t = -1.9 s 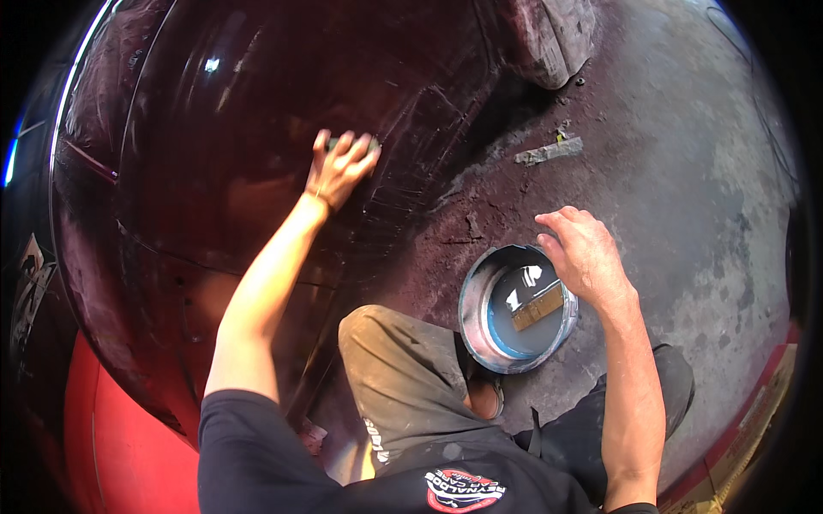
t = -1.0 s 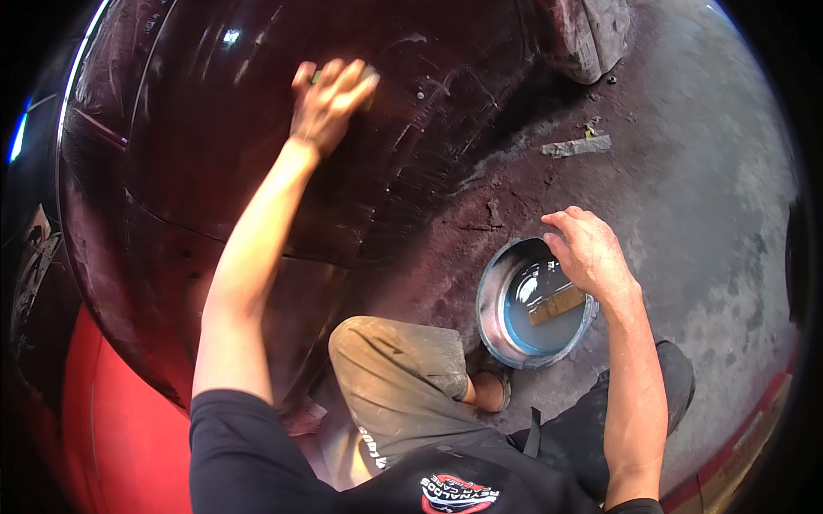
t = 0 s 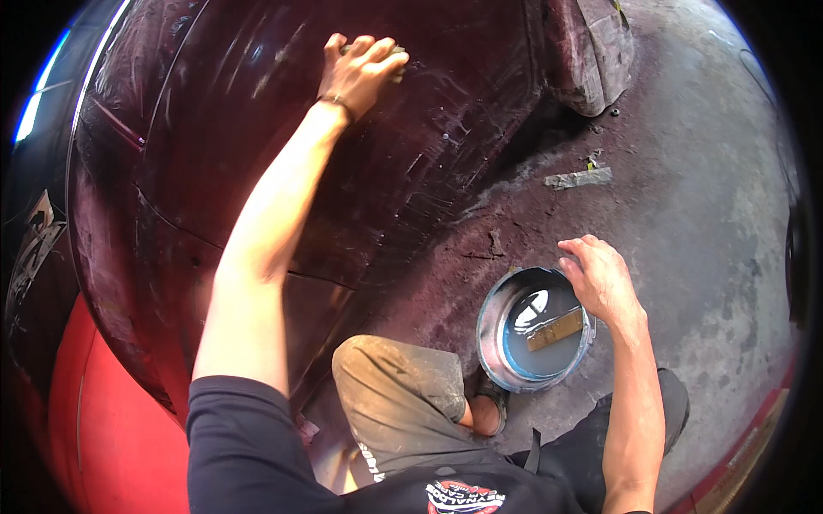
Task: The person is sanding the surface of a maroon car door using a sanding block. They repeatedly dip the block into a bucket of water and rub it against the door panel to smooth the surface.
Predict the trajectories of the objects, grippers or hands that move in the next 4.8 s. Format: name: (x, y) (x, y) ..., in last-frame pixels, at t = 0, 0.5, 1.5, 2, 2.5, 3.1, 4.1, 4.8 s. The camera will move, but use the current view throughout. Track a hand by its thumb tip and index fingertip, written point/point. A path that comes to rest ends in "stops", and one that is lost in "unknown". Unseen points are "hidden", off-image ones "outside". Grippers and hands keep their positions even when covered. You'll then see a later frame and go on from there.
yellow-green sanding block with sandpaper: (375, 59) (315, 59) (246, 120) (273, 113) (281, 108) (321, 89) (414, 43) (407, 122)
left hand: (372, 78)/(397, 64) (317, 74)/(340, 50) (254, 129)/(257, 103) (278, 119)/(298, 94) (287, 109)/(306, 87) (319, 99)/(344, 84) (415, 63)/(433, 53) (420, 133)/(433, 122)
right hand: (566, 264)/(565, 248) (572, 257)/(570, 241) (566, 253)/(563, 238) (562, 249)/(559, 235) (562, 248)/(559, 235) (560, 262)/(558, 248) (556, 268)/(556, 254) (577, 266)/(577, 252)

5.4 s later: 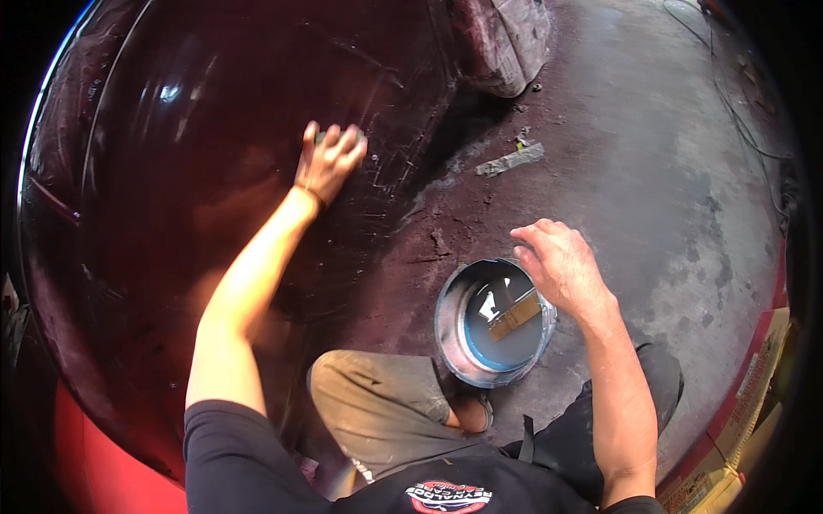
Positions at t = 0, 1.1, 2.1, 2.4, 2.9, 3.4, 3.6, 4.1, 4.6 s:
yellow-green sanding block with sandpaper: (339, 141) (322, 143) (337, 145) (332, 189) (328, 149) (333, 124) (287, 186) (310, 93) (317, 85)
left hand: (353, 152)/(363, 138) (331, 160)/(344, 143) (347, 162)/(363, 148) (341, 204)/(353, 189) (340, 168)/(351, 153) (335, 144)/(347, 133) (299, 204)/(309, 187) (308, 114)/(331, 95) (314, 105)/(334, 88)
right hand: (521, 253)/(520, 236) (513, 260)/(510, 243) (518, 248)/(517, 231) (516, 251)/(513, 235) (511, 256)/(508, 240) (506, 251)/(502, 236) (495, 247)/(491, 234) stops

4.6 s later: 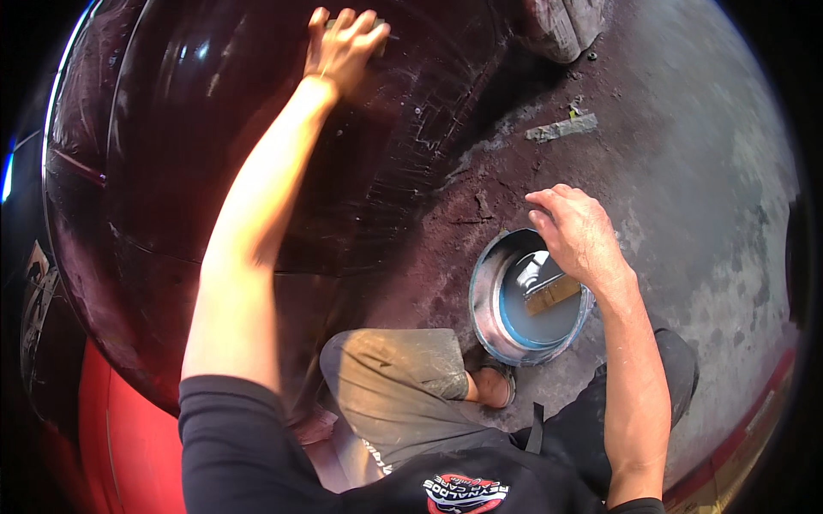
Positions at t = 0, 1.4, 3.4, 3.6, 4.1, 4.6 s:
yellow-green sanding block with sandpaper: (359, 33) hidden (548, 300) (571, 296) (541, 301) (198, 93)
round dark water bucket: (530, 297) (530, 297) (530, 297) (530, 297) (518, 303) (501, 317)
left hand: (356, 54)/(377, 37) (419, 60)/(435, 51) (513, 277)/(509, 252) (528, 287)/(517, 260) (492, 306)/(486, 285) (481, 302)/(464, 280)
right hand: (540, 215)/(537, 199) (553, 232)/(552, 215) (541, 281)/(544, 277) (556, 295)/(584, 287) (529, 312)/(550, 291) (183, 112)/(196, 66)

